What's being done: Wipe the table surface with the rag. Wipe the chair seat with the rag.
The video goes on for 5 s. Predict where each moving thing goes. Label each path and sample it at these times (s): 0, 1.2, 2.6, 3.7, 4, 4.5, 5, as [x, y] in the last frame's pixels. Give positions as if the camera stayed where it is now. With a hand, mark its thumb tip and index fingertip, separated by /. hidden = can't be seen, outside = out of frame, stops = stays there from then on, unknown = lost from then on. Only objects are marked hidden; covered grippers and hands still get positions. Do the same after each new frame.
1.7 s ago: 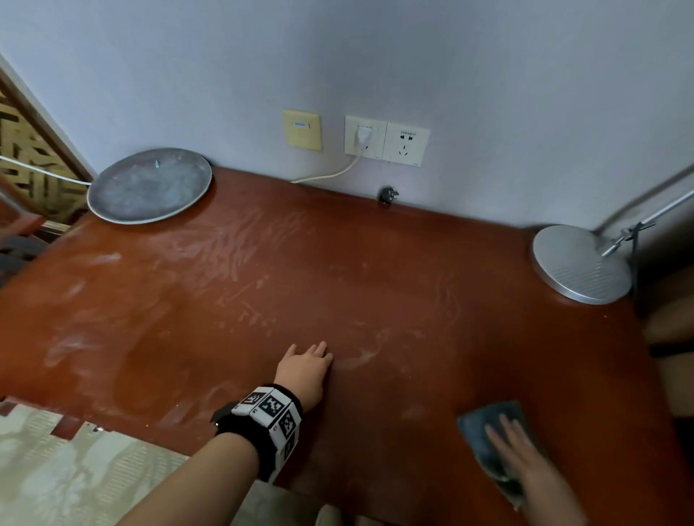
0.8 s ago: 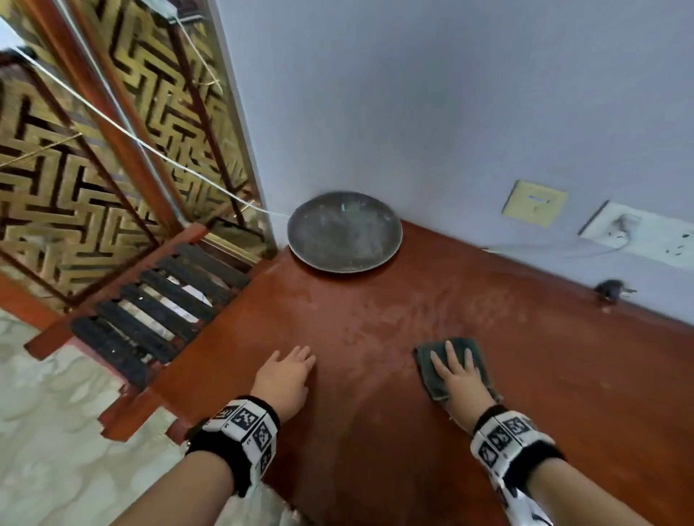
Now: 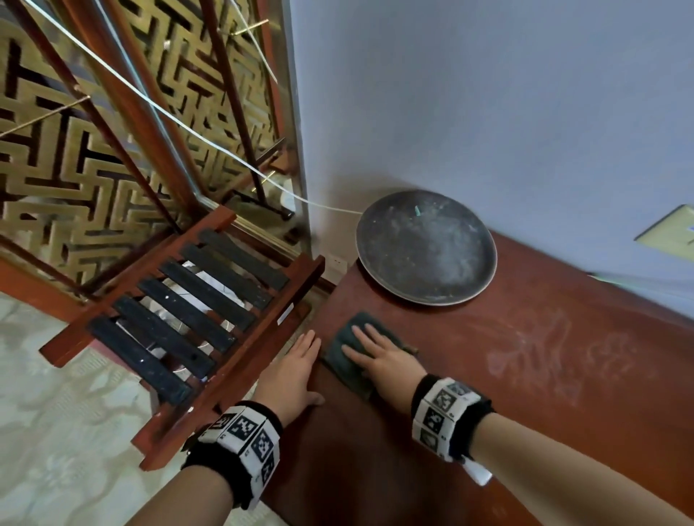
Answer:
blue-green rag: [360, 352] [574, 356] outside outside hidden hidden outside
left hand: [328, 388]/[322, 323] [345, 412]/[375, 343] outside/[611, 498] outside unknown
right hand: [366, 378]/[347, 347] [566, 365]/[566, 330] outside outside unknown

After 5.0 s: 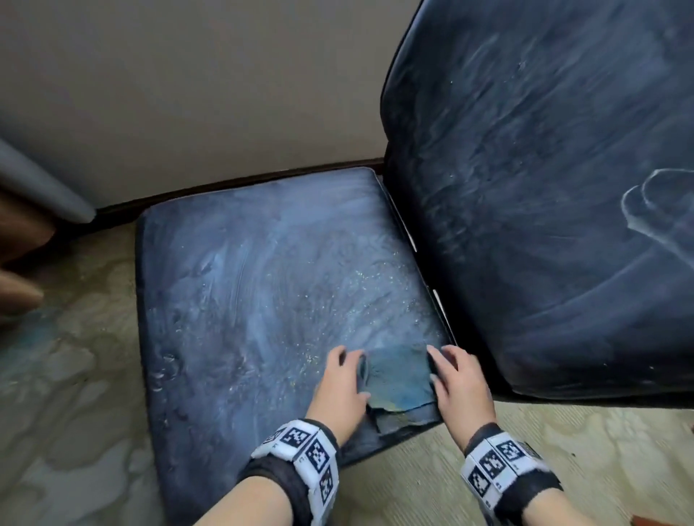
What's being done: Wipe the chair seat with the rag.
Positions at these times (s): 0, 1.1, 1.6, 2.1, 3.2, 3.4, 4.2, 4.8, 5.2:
blue-green rag: [398, 383] [429, 362] [392, 390] [412, 355] [384, 382] [391, 382] [388, 398] [396, 367] [351, 376]
left hand: [365, 386]/[363, 345] [265, 382]/[262, 321] stops
right hand: [434, 384]/[427, 354] [407, 373]/[413, 342] [378, 406]/[371, 366] [394, 365]/[399, 332] [373, 402]/[374, 362] [371, 399]/[387, 365] [383, 428]/[388, 379] [392, 385]/[384, 348] [352, 395]/[336, 358]

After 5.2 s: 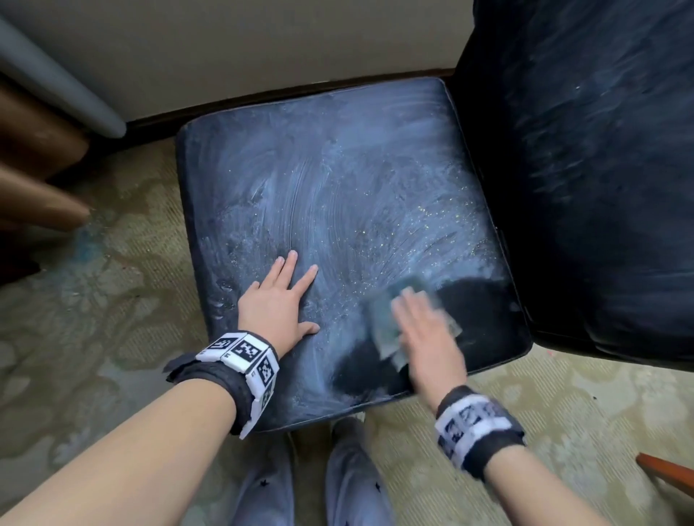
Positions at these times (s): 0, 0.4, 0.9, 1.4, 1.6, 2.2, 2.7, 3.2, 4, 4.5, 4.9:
blue-green rag: [408, 319] [387, 317] [330, 414] [336, 307] [308, 384] [283, 332] [269, 421] [250, 383] [215, 307] [237, 224] [260, 246]
left hand: [324, 318]/[320, 255] [296, 325]/[317, 260] [294, 323]/[317, 259] [269, 324]/[255, 257] [253, 324]/[250, 259] [251, 318]/[249, 256] [199, 312]/[226, 259] [181, 308]/[227, 257] [175, 327]/[170, 265] [251, 273]/[253, 238] [267, 273]/[271, 267]
right hand: [408, 337]/[394, 300] [389, 343]/[368, 303] [339, 430]/[313, 421] [353, 323]/[325, 301] [321, 405]/[290, 395] [298, 346]/[276, 342] [260, 418]/[248, 416] [250, 393]/[256, 400] [210, 326]/[200, 324] [266, 238]/[243, 195] [322, 249]/[318, 182]

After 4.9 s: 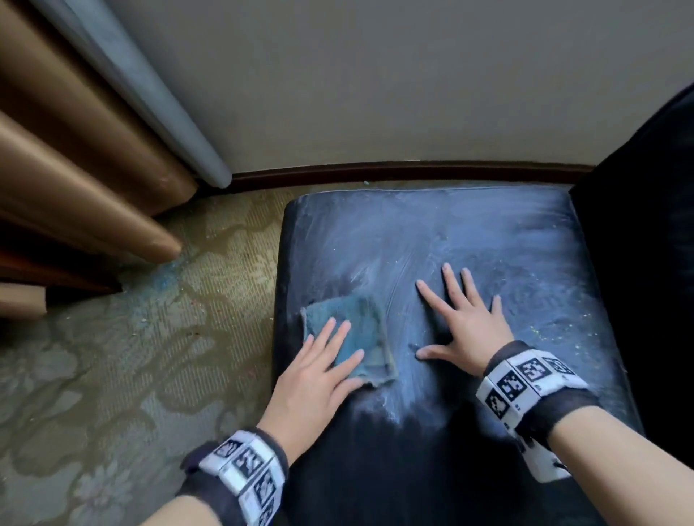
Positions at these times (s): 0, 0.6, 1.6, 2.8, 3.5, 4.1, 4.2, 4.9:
blue-green rag: [349, 338] [333, 320] [324, 253] [325, 222] [314, 250] [318, 235] [310, 214] [340, 382]
left hand: [355, 374]/[354, 361] [348, 348]/[348, 312] [344, 266]/[338, 229] [348, 235]/[339, 203] [336, 263]/[320, 226] [340, 247]/[319, 213] [331, 224]/[309, 198] [367, 399]/[345, 357]
right hand: [412, 352]/[419, 277] [396, 339]/[392, 260] [399, 335]/[401, 261] [398, 339]/[394, 265] [397, 356]/[390, 271] [400, 341]/[394, 268] [400, 341]/[394, 267] [400, 346]/[390, 273]

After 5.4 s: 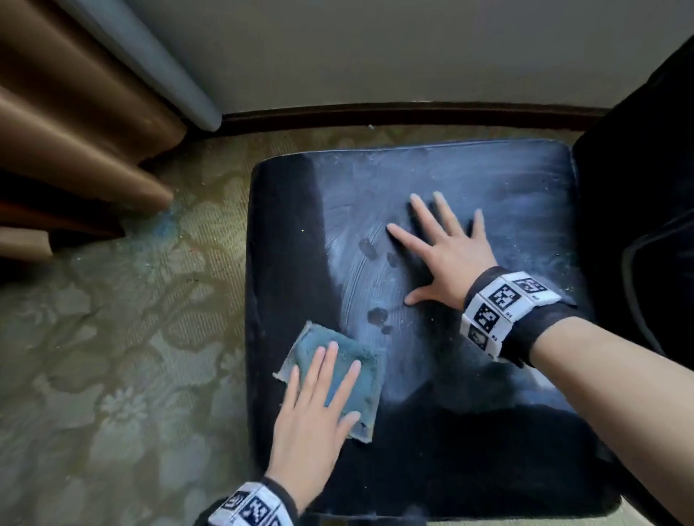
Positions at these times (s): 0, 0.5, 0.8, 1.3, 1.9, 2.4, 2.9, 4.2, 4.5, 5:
blue-green rag: [336, 377] [343, 330] [317, 218] [349, 232] [358, 222] [383, 211] [402, 207] [383, 375] [370, 331] [385, 379]
left hand: [354, 417]/[351, 361] [358, 360]/[355, 316] [345, 238]/[329, 203] [367, 257]/[358, 220] [375, 250]/[370, 213] [410, 239]/[406, 199] [430, 234]/[426, 198] [406, 410]/[403, 363] [394, 364]/[391, 318] [394, 411]/[403, 364]
right hand: [402, 299]/[389, 222] [424, 300]/[396, 223] [424, 302]/[396, 225] [422, 301]/[394, 224] [458, 263]/[439, 187] [459, 265]/[441, 186] [469, 261]/[452, 187] [484, 279]/[482, 203] stops

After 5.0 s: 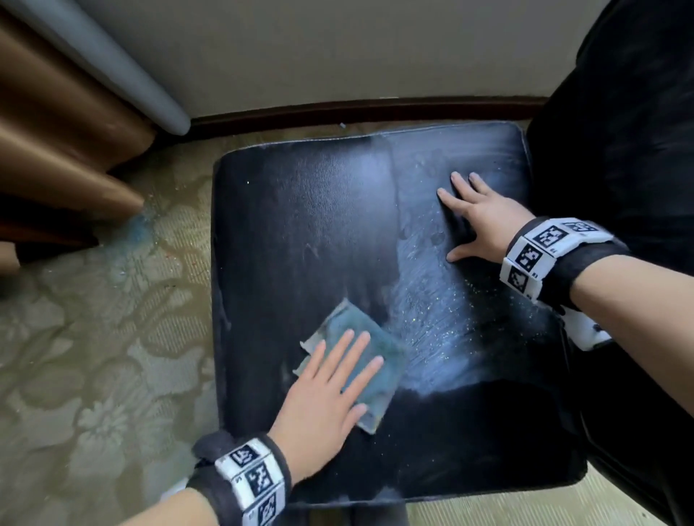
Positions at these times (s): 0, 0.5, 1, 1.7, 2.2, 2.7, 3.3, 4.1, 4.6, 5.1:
blue-green rag: [354, 363] [362, 350] [380, 351] [446, 338] [445, 336] [433, 346] [402, 364] [478, 365] [432, 349] [389, 335]
left hand: [363, 395]/[370, 348] [355, 384]/[370, 342] [370, 380]/[394, 344] [371, 325]/[412, 295] [372, 314]/[375, 235] [377, 329]/[374, 236] [369, 331]/[373, 240] [372, 329]/[375, 239] [339, 319]/[375, 240] [333, 311]/[380, 241]
right hand: [445, 261]/[439, 187] [446, 260]/[439, 187] [450, 256]/[452, 201] [447, 387]/[453, 331] [449, 301]/[441, 291] [415, 379]/[419, 327] [405, 381]/[392, 342] [474, 398]/[478, 349] unknown

